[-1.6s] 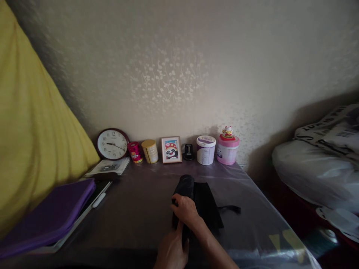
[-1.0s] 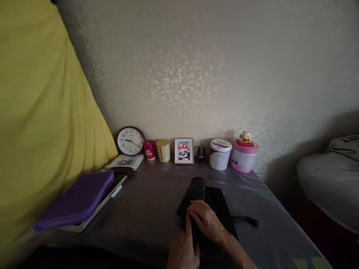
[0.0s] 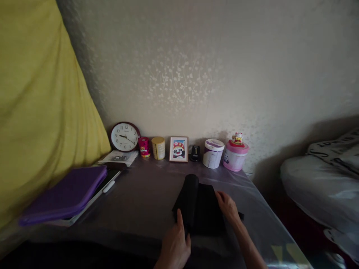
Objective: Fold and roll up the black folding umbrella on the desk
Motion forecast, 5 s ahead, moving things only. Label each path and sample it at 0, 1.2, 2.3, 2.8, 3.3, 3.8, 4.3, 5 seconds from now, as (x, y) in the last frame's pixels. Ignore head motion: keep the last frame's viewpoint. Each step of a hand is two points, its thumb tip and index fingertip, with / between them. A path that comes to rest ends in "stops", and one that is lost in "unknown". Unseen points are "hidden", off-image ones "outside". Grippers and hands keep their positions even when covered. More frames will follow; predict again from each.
left hand: (187, 233)/(178, 209) (187, 234)/(178, 210) (185, 236)/(184, 214) (184, 235)/(178, 210) stops
right hand: (217, 193)/(215, 194) (194, 189)/(194, 186) (178, 202)/(175, 197) (184, 200)/(179, 197) (190, 178)/(189, 174) (211, 196)/(210, 195) (204, 213)/(204, 204) (183, 206)/(182, 195)

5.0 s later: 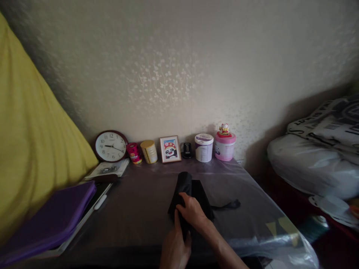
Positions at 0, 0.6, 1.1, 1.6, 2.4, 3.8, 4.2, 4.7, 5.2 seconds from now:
left hand: (185, 232)/(176, 211) (187, 234)/(173, 206) (189, 230)/(181, 206) (184, 231)/(175, 209) (188, 227)/(177, 207) (186, 228)/(175, 208) (190, 226)/(179, 209) (192, 230)/(178, 211) (190, 230)/(176, 209)
right hand: (180, 205)/(178, 194) (178, 212)/(176, 215) (183, 215)/(179, 219) (182, 188)/(177, 186) (179, 177)/(176, 180) (198, 193)/(199, 188) (191, 187)/(189, 183) (186, 193)/(186, 185) (181, 198)/(180, 202)

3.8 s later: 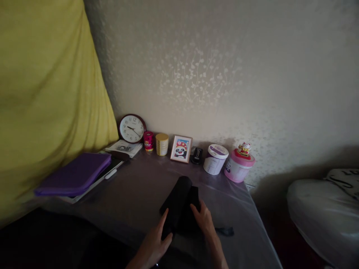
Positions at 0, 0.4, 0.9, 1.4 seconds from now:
right hand: (193, 204)/(195, 200) (188, 197)/(188, 192) (181, 199)/(184, 192) (175, 203)/(173, 205)

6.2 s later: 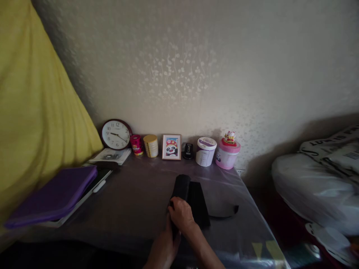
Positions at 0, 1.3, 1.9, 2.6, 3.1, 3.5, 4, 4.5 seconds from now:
right hand: (173, 206)/(170, 204) (175, 200)/(169, 201) (198, 179)/(197, 176) (198, 207)/(200, 200) (178, 201)/(178, 192) (174, 203)/(175, 194) (172, 208)/(167, 203) (174, 214)/(168, 198)

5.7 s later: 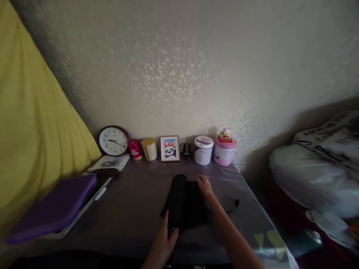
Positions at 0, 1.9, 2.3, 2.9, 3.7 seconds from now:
right hand: (197, 178)/(194, 176) (172, 209)/(169, 207) (170, 217)/(167, 219) (173, 200)/(168, 197) (179, 193)/(183, 186)

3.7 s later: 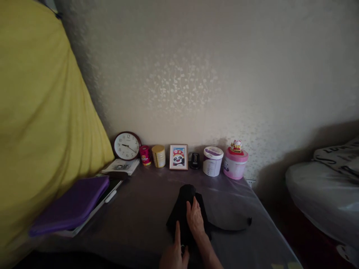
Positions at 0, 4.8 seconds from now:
black folding umbrella: (186, 214) (196, 218)
left hand: (184, 246)/(176, 224) (198, 267)/(197, 257)
right hand: (186, 205)/(190, 198) (197, 206)/(202, 198)

